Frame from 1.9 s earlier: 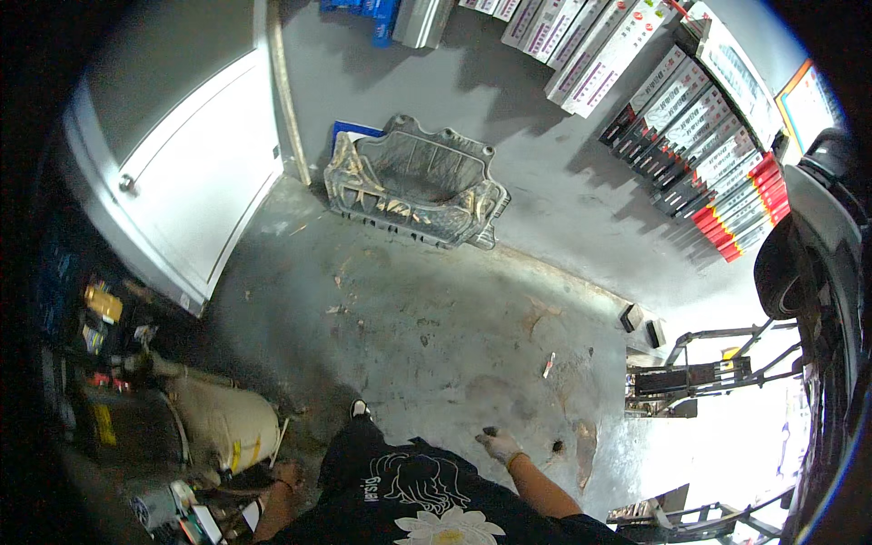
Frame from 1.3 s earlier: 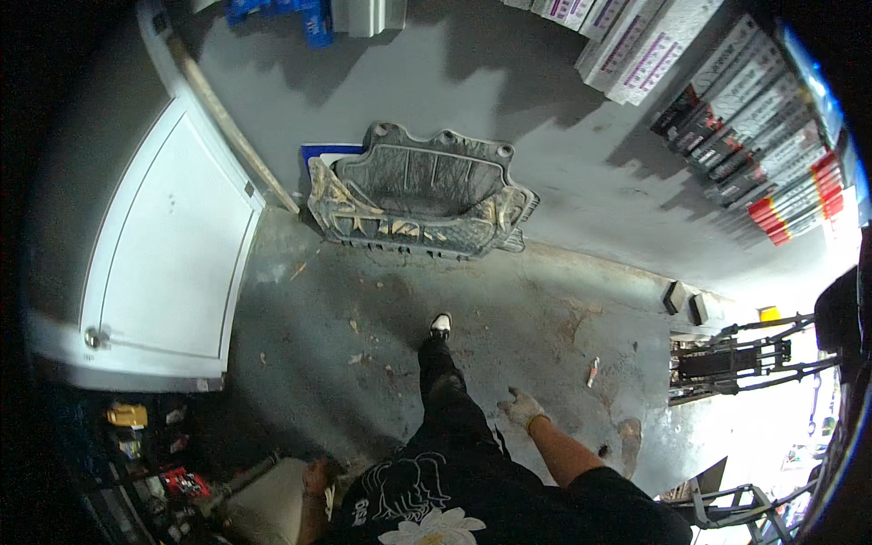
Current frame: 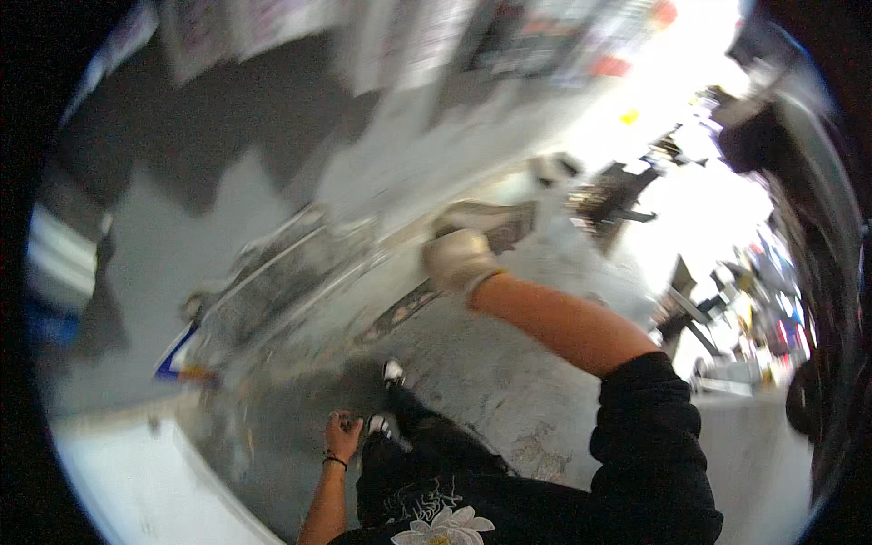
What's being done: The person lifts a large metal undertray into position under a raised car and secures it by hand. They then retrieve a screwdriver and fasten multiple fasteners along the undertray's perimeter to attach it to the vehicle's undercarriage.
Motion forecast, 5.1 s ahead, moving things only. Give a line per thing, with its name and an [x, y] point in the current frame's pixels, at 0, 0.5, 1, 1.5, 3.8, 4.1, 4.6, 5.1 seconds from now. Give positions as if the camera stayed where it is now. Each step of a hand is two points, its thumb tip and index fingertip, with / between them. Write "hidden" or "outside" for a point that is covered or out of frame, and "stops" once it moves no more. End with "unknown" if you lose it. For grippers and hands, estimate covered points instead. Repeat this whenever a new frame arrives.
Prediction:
dirty black undertray panel: [443, 266] [658, 259] [660, 275] [681, 314] [821, 349] [820, 349] [821, 357] [822, 360]
left hand: [362, 426]/[354, 423] [581, 377]/[561, 345] [636, 363]/[609, 352] [680, 330]/[663, 324] [805, 336]/[802, 332] [803, 332]/[800, 331] [800, 324]/[798, 323] [804, 325]/[802, 327]
right hand: [436, 275]/[445, 271] [602, 359]/[606, 341] [688, 423]/[699, 402] [665, 425]/[655, 407] [814, 372]/[814, 357] [807, 362]/[808, 353] [812, 369]/[811, 357] [813, 372]/[812, 360]

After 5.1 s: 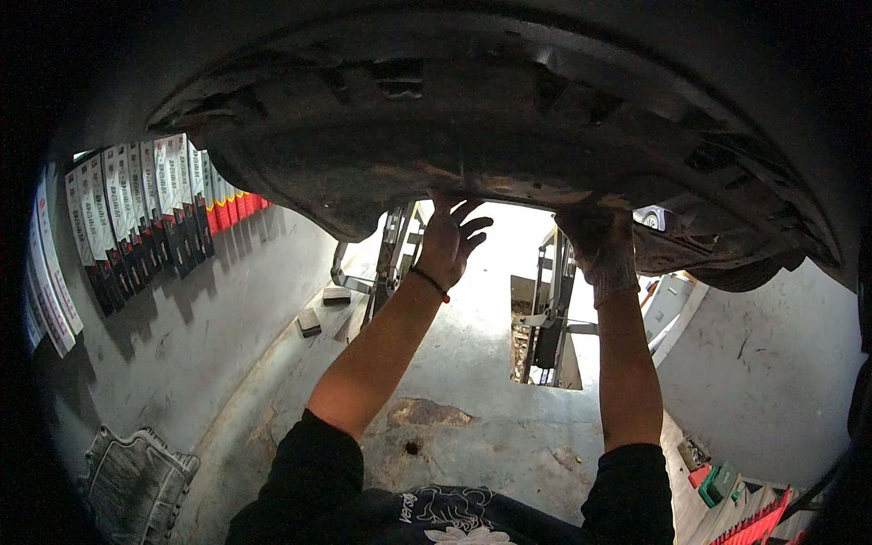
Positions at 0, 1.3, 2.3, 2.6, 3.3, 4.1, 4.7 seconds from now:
dirty black undertray panel: [490, 150] [511, 144] [511, 157] [542, 159] [544, 147] [536, 157] [517, 149]
left hand: [433, 187]/[471, 190] [417, 191]/[452, 196] [406, 208]/[437, 210] [425, 197]/[455, 200] [426, 193]/[454, 196] [397, 189]/[429, 190] [403, 197]/[430, 200]
right hand: [619, 195]/[588, 188] [591, 199]/[577, 187] [603, 204]/[563, 202] [627, 210]/[590, 199] [624, 201]/[594, 193] [600, 190]/[577, 193] [593, 193]/[566, 190]

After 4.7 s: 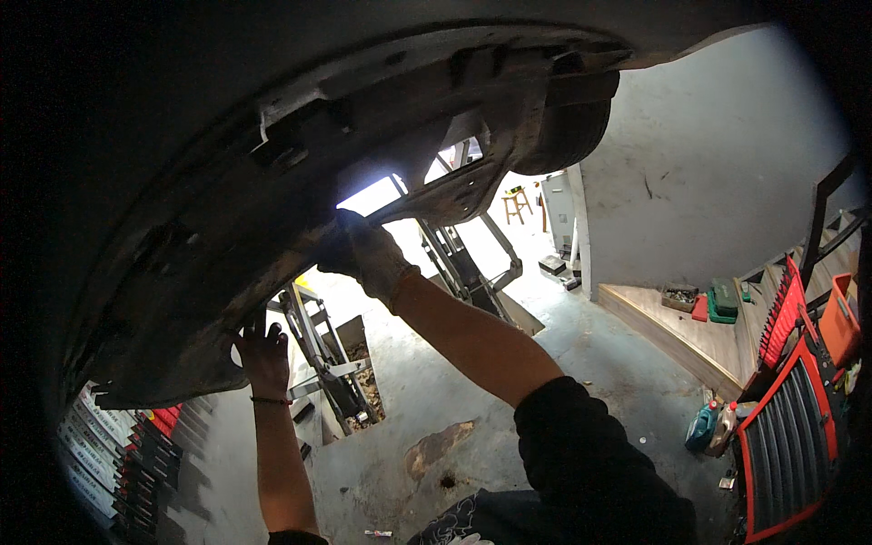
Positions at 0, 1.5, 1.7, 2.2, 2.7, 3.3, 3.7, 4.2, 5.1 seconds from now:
dirty black undertray panel: [272, 225] [242, 226] [242, 225] [240, 222] [238, 223] [227, 218] [228, 209] [225, 209] [217, 181]
left hand: [235, 325]/[254, 311] [221, 292]/[252, 265] [225, 290]/[257, 264] [219, 293]/[248, 267] [218, 292]/[248, 267] [211, 286]/[236, 267] [224, 278]/[234, 262] [208, 267]/[238, 235] [193, 254]/[232, 215]
right hand: [342, 211]/[327, 224] [340, 185]/[325, 195] [354, 175]/[333, 193] [343, 181]/[328, 193] [341, 180]/[325, 190] [339, 170]/[317, 191] [333, 178]/[314, 187] [335, 174]/[325, 179] [344, 129]/[325, 139]

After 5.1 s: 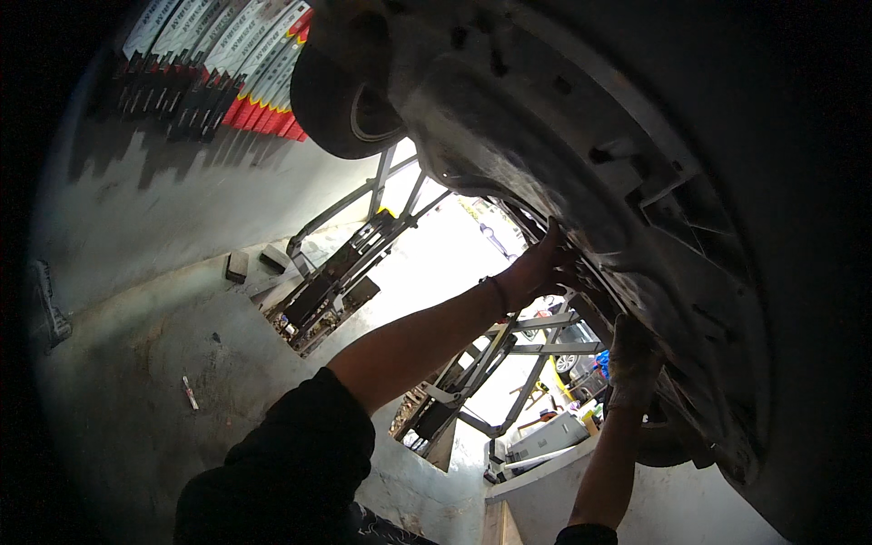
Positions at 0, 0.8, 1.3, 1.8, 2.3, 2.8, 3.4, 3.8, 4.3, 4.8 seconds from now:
left hand: [551, 216]/[580, 246] [561, 210]/[582, 232] [540, 221]/[565, 243] [307, 425]/[308, 436] unknown
right hand: [659, 334]/[644, 314] [652, 335]/[649, 312] [652, 353]/[631, 325] [398, 495]/[400, 498] [222, 490]/[234, 488] unknown

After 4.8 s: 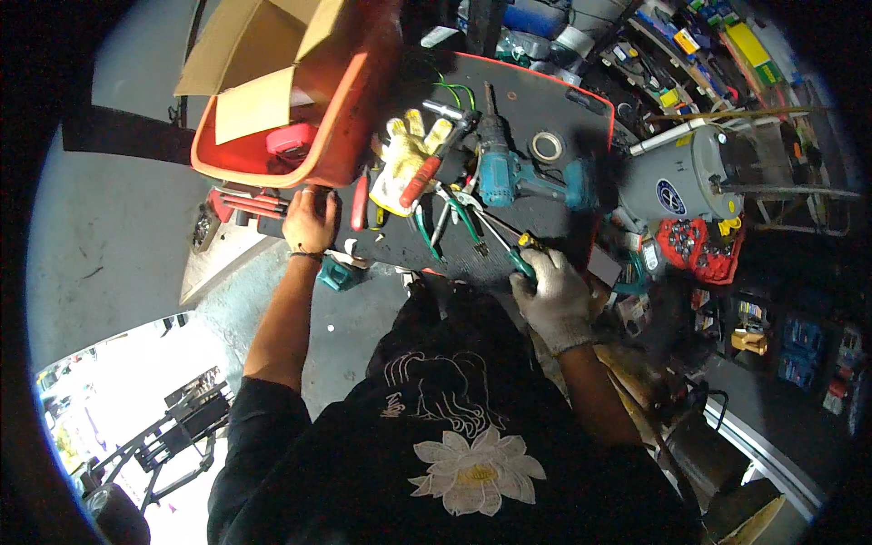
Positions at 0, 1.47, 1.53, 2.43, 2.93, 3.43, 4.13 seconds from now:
green-handled screwdriver: [514, 255] [544, 282] [543, 283] [517, 280] [510, 279] [425, 302] [349, 430]
small metal screw: hidden hidden hidden hidden hidden [328, 284] [311, 461]
left hand: [331, 194]/[318, 189] [322, 192]/[323, 209] [315, 192]/[318, 208] [309, 237]/[311, 250] [335, 245]/[331, 248] [315, 289]/[316, 285] [308, 469]/[308, 446]
right hand: [522, 275]/[530, 252] [560, 288]/[533, 285] [559, 287]/[531, 285] [533, 284]/[508, 282] [523, 290]/[497, 281] [447, 320]/[431, 291] [366, 438]/[349, 426]

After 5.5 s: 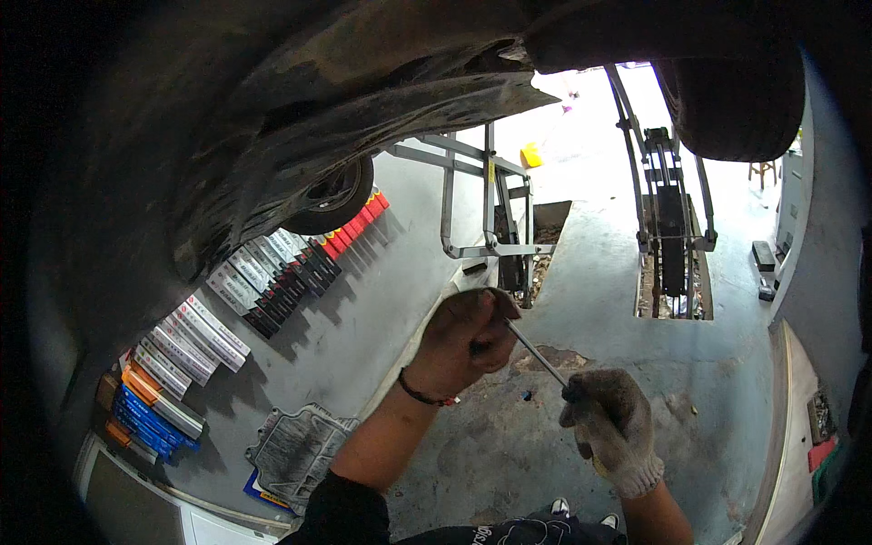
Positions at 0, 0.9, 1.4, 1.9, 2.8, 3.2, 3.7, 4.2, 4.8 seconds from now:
green-handled screwdriver: [568, 390] [489, 266] [468, 232] [467, 223] [436, 211] [416, 211] [420, 215] [426, 207] [414, 216]
small metal screw: [499, 313] [413, 154] [389, 134] [383, 122] [359, 116] hidden hidden hidden hidden
left hand: [484, 298]/[515, 324] [380, 146]/[449, 144] [348, 121]/[422, 95] [345, 116]/[423, 90] [337, 122]/[388, 97] [352, 136]/[374, 128] [366, 163]/[363, 140] [336, 188]/[328, 146] [330, 192]/[326, 157]
right hand: [582, 407]/[578, 391] [518, 269]/[484, 258] [493, 239]/[477, 219] [476, 250]/[471, 231] [434, 247]/[445, 220] [465, 207]/[426, 211] [467, 224]/[419, 252] [426, 256]/[435, 218] [428, 265]/[439, 212]

